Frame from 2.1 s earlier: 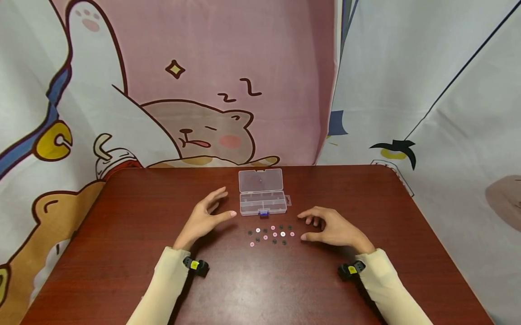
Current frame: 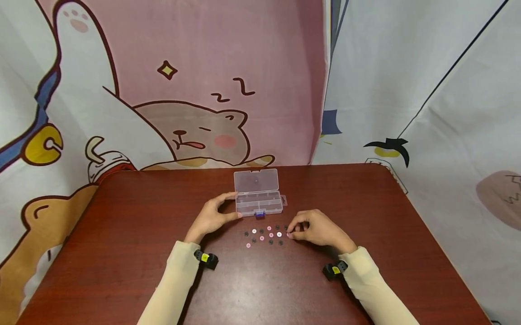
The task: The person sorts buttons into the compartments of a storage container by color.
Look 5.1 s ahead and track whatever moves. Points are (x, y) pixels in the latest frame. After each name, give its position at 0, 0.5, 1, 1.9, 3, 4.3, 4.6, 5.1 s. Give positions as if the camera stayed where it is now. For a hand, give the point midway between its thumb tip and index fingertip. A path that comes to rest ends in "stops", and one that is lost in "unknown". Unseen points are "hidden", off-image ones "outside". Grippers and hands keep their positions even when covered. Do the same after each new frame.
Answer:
pink button: (288, 235) (288, 236) (289, 236) (290, 235) (290, 220) (278, 197) (277, 195) (274, 193)
right hand: (295, 236) (296, 237) (296, 238) (297, 237) (297, 222) (284, 198) (282, 196) (280, 194)

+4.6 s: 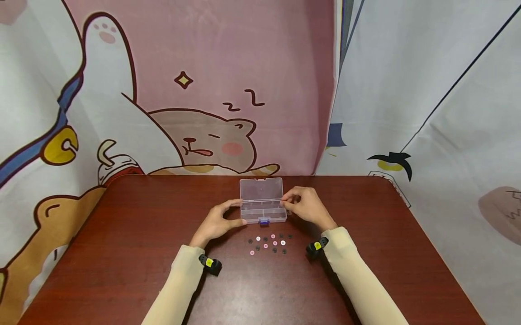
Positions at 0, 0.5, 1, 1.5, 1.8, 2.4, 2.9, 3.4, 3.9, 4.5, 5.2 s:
right hand: (287, 203) (285, 201) (288, 200) (292, 205) (294, 210) (295, 224) (296, 235) stops

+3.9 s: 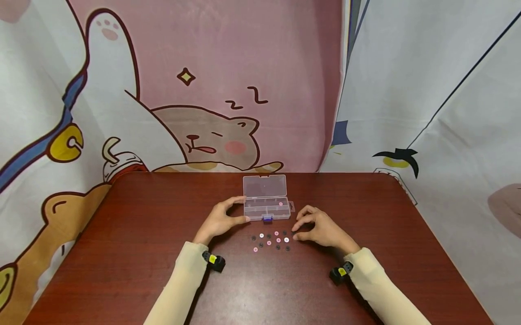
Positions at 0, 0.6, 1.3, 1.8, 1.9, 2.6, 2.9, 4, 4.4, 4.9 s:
black button: (293, 233) (294, 234) (294, 233) (293, 229) (293, 227) (289, 216) (287, 211) (286, 205) (284, 212) (284, 212)
right hand: (299, 236) (300, 237) (300, 235) (299, 231) (299, 229) (295, 217) (293, 213) (291, 206) stops

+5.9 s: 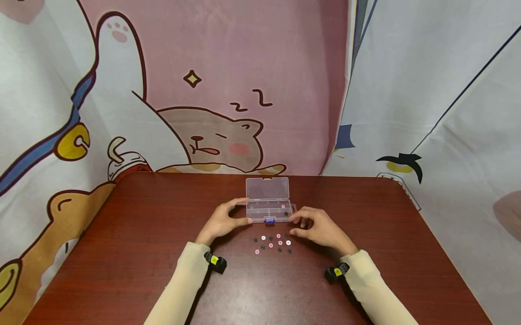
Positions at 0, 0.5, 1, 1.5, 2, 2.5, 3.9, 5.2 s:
black button: (287, 236) (287, 236) (287, 236) (286, 235) (286, 235) (286, 235) (284, 220) (282, 208)
right hand: (296, 228) (294, 234) (293, 237) (292, 237) (293, 237) (293, 237) (291, 222) (289, 210)

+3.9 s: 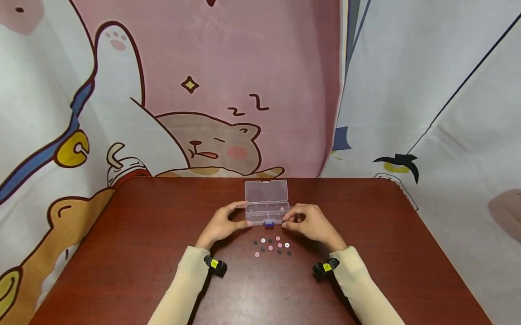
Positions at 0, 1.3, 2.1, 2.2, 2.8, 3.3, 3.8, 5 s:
black button: (282, 222) (281, 210) (282, 216) stops
right hand: (290, 224) (288, 212) (289, 209) (288, 209) (288, 218) (289, 228) (291, 238) (293, 244)

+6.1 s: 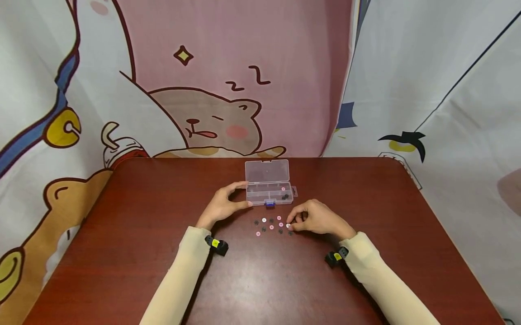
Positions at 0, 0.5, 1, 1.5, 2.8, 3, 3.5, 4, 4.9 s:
white button: (288, 226) (288, 226) (289, 225) (289, 221) (277, 203) (275, 200) (267, 194) (262, 192) (260, 199)
right hand: (295, 227) (295, 228) (297, 227) (296, 223) (283, 204) (281, 202) (275, 197) (269, 193) (271, 192)

